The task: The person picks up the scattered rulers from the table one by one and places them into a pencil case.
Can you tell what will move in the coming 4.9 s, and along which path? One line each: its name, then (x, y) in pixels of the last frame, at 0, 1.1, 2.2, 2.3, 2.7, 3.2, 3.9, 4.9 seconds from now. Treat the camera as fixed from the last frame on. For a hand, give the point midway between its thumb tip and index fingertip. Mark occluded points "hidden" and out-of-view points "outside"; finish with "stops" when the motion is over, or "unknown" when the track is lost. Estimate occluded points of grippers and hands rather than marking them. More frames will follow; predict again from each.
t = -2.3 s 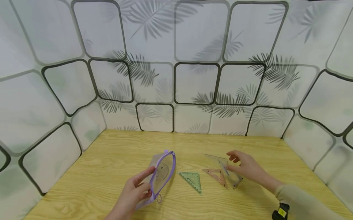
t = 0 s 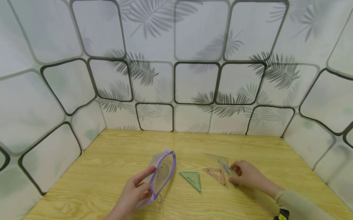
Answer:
bluish transparent triangle ruler: (229, 172) (230, 173) (232, 173) (232, 173) (231, 173) (231, 172) (226, 168) (213, 163)
right hand: (229, 175) (230, 175) (234, 173) (234, 172) (235, 171) (236, 171) (231, 166) (219, 165)

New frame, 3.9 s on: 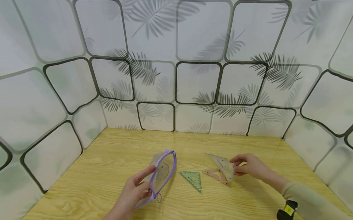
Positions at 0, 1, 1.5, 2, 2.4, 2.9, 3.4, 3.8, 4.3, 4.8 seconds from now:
bluish transparent triangle ruler: (226, 168) (213, 163) (209, 163) (202, 166) (196, 168) (191, 169) (184, 169) (178, 169) (173, 168) (171, 168)
right hand: (231, 166) (219, 166) (215, 165) (207, 165) (201, 167) (196, 167) (190, 167) (184, 165) (180, 163) (178, 163)

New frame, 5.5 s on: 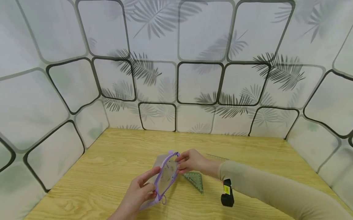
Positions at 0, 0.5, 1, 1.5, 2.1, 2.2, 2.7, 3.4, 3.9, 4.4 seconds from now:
right hand: (177, 164) (176, 167) (177, 166) (178, 166) (183, 166) (184, 165) (193, 162) (205, 156) (213, 154) (218, 157)

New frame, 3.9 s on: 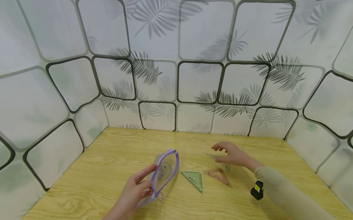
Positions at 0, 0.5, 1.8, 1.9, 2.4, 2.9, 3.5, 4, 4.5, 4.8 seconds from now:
left hand: (154, 174) (153, 172) (156, 168) (156, 168) (155, 170) (155, 171) (155, 171) (156, 173) (156, 176) (156, 179)
right hand: (213, 154) (217, 157) (219, 161) (219, 161) stops

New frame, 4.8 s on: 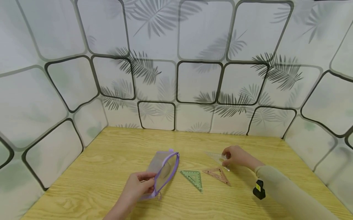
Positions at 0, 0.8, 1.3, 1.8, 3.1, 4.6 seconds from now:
colorless clear triangle ruler: (220, 158) (220, 158) (219, 158) (220, 158) (212, 154) (190, 165)
right hand: (221, 160) (221, 160) (221, 159) (222, 157) (217, 154) (195, 165)

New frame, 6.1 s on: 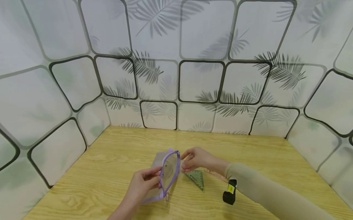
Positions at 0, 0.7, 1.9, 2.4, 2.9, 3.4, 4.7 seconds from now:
right hand: (181, 162) (176, 162) (176, 165) (179, 164) (186, 162) (196, 162) (211, 166)

